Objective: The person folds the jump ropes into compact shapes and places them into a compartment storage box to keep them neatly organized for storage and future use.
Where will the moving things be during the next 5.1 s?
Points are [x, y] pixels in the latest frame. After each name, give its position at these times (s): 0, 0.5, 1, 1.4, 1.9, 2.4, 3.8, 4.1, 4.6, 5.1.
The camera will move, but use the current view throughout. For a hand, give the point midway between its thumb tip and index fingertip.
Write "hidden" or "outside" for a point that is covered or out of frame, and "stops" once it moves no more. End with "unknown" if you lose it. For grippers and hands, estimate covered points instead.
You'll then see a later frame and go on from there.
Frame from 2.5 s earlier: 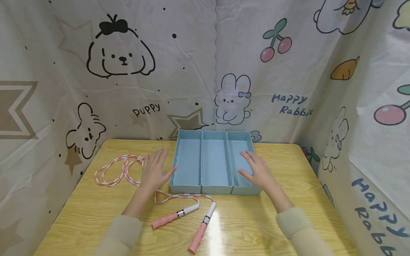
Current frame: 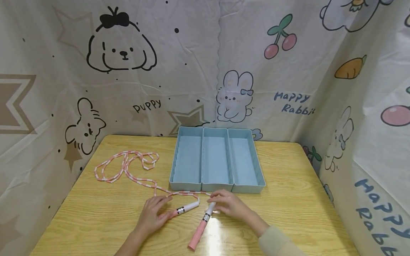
pink and white beaded jump rope: [180, 210] [180, 210] [180, 211] [180, 210] [180, 210] [181, 210] [192, 201] [193, 199] [195, 197] [198, 195]
left hand: [173, 203] [174, 206] [176, 210] [177, 211] [176, 212] [177, 211] [185, 201] [188, 199] [190, 200] [191, 198]
right hand: [211, 203] [209, 208] [207, 212] [206, 212] [206, 212] [205, 210] [204, 194] [205, 193] [205, 190] [206, 187]

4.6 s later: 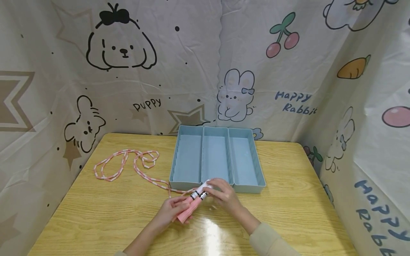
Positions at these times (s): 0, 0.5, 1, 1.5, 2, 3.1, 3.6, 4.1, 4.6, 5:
pink and white beaded jump rope: [195, 197] [198, 195] [199, 192] [202, 193] [203, 191] [204, 189] [205, 187] [205, 183] [197, 172] [192, 169]
left hand: [190, 199] [191, 198] [194, 193] [201, 195] [205, 194] [202, 198] [202, 198] [203, 195] [196, 185] [192, 180]
right hand: [205, 190] [206, 186] [204, 180] [206, 178] [205, 175] [210, 172] [214, 165] [209, 169] [207, 171] [206, 171]

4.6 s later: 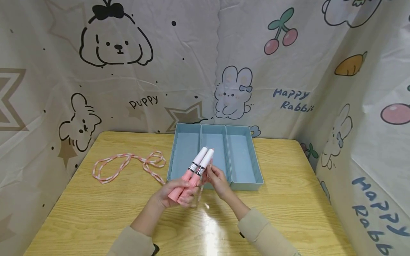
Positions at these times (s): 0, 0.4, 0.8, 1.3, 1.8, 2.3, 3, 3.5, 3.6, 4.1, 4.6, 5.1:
pink and white beaded jump rope: [195, 171] [190, 167] [188, 166] [184, 164] [181, 163] [175, 158] [175, 158] [178, 161] [179, 162] [181, 169] [184, 176] [189, 182]
left hand: [194, 184] [189, 179] [187, 177] [185, 175] [183, 174] [177, 170] [177, 169] [179, 173] [180, 174] [182, 177] [178, 188] [182, 194]
right hand: [205, 169] [204, 169] [202, 171] [201, 173] [203, 178] [206, 179] [208, 179] [210, 177] [210, 177] [208, 174] [206, 173] [203, 176]

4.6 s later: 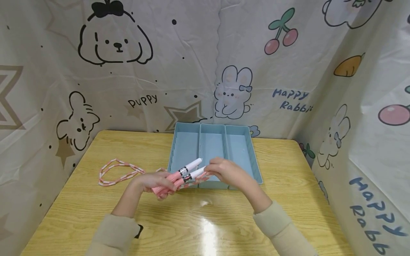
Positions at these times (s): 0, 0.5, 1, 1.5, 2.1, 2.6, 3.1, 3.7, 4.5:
pink and white beaded jump rope: [184, 176] [188, 182] [193, 186] [196, 187] [198, 188] [200, 191] [201, 199] [198, 193] [194, 182]
left hand: [177, 188] [181, 194] [186, 195] [191, 194] [195, 192] [194, 195] [194, 204] [192, 199] [187, 190]
right hand: [206, 173] [203, 176] [199, 177] [196, 177] [196, 177] [196, 179] [199, 184] [201, 179] unknown

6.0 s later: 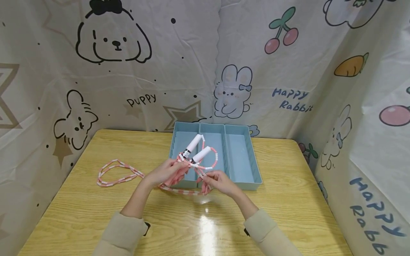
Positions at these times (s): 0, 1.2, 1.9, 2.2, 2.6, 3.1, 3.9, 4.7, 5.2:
pink and white beaded jump rope: [188, 160] [176, 149] [184, 162] [188, 166] [194, 173] [199, 182] [204, 190] [202, 187] [201, 182]
left hand: [186, 168] [177, 157] [181, 169] [182, 173] [186, 179] [189, 188] [196, 198] [192, 198] [189, 195]
right hand: [200, 179] [207, 177] [210, 173] [210, 167] [209, 164] [207, 163] [206, 169] [203, 172] unknown

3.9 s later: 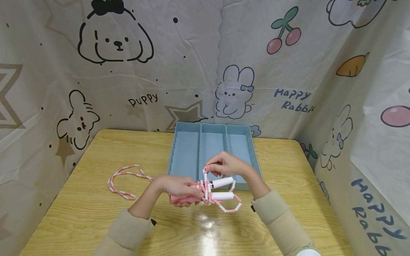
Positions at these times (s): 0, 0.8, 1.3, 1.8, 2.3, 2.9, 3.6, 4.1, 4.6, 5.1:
pink and white beaded jump rope: [205, 191] [203, 188] [202, 182] [198, 171] [191, 159] [186, 155] [183, 153] [183, 154] [182, 154] [190, 165]
left hand: [198, 199] [193, 198] [190, 196] [191, 185] [190, 173] [186, 167] [183, 166] [183, 167] [182, 167] [184, 178]

